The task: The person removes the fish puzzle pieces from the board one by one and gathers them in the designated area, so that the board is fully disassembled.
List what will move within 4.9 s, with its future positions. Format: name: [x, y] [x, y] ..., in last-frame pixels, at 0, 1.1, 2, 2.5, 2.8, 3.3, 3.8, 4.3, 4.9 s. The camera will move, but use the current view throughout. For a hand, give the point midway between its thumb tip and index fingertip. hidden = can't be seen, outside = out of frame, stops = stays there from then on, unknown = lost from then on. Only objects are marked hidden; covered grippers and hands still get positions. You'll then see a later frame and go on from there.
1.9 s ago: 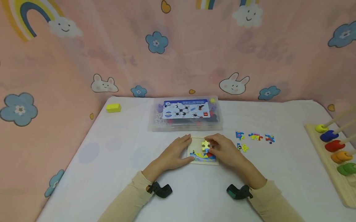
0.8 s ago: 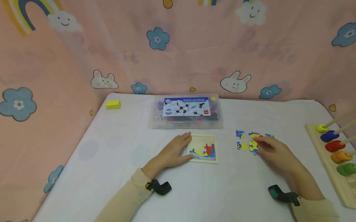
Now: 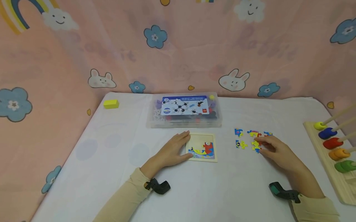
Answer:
red fish-tail puzzle piece: [209, 147] [209, 147] [209, 147] [209, 147] [209, 147] [208, 148] [208, 148] [209, 148] [223, 143]
right hand: [261, 145] [262, 141] [234, 144] [216, 144] [212, 145] [211, 148] [212, 147] [212, 145] [227, 141]

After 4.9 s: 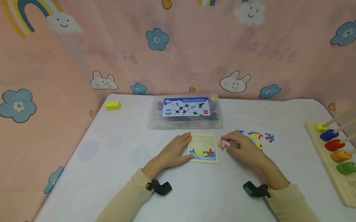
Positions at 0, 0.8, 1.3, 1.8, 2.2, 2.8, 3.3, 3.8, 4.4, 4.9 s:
red fish-tail puzzle piece: [224, 144] [264, 145] [271, 148] stops
right hand: [228, 142] [267, 144] [274, 148] [275, 148] [275, 146] [244, 148] [213, 153] [199, 152] stops

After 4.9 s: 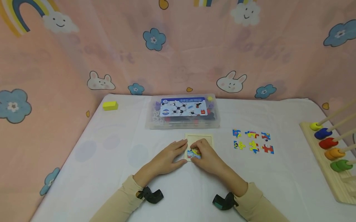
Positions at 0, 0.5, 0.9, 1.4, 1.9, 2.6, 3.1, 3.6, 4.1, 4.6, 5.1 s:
blue corner puzzle piece with yellow patch: [191, 154] [191, 153] [191, 153] [197, 152] [221, 154] [240, 157] stops
right hand: [196, 153] [196, 152] [196, 151] [202, 151] [225, 152] [244, 155] [244, 156] [244, 154] [237, 154] [222, 154] [208, 152]

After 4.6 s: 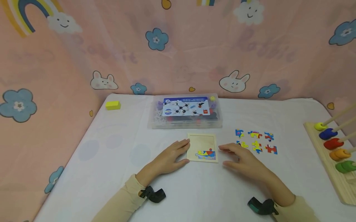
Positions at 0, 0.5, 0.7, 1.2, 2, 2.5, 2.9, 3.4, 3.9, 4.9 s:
yellow and blue edge puzzle piece: [202, 154] [202, 154] [202, 154] [202, 155] [202, 155] [202, 154] [202, 154] [207, 152] [229, 153] [260, 160]
right hand: [224, 154] [210, 152] [206, 152] [204, 155] [204, 155] [205, 154] [205, 154] [210, 151] [231, 153] [261, 160]

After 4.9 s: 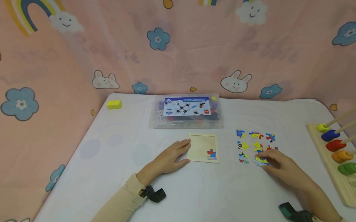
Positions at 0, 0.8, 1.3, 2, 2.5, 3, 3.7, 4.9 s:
red and blue corner puzzle piece: [212, 154] [212, 154] [212, 154] [212, 154] [212, 154] [211, 154] [211, 154] [227, 152]
right hand: [262, 161] [262, 159] [262, 156] [234, 151] [216, 152] [215, 153] [215, 153] [231, 150]

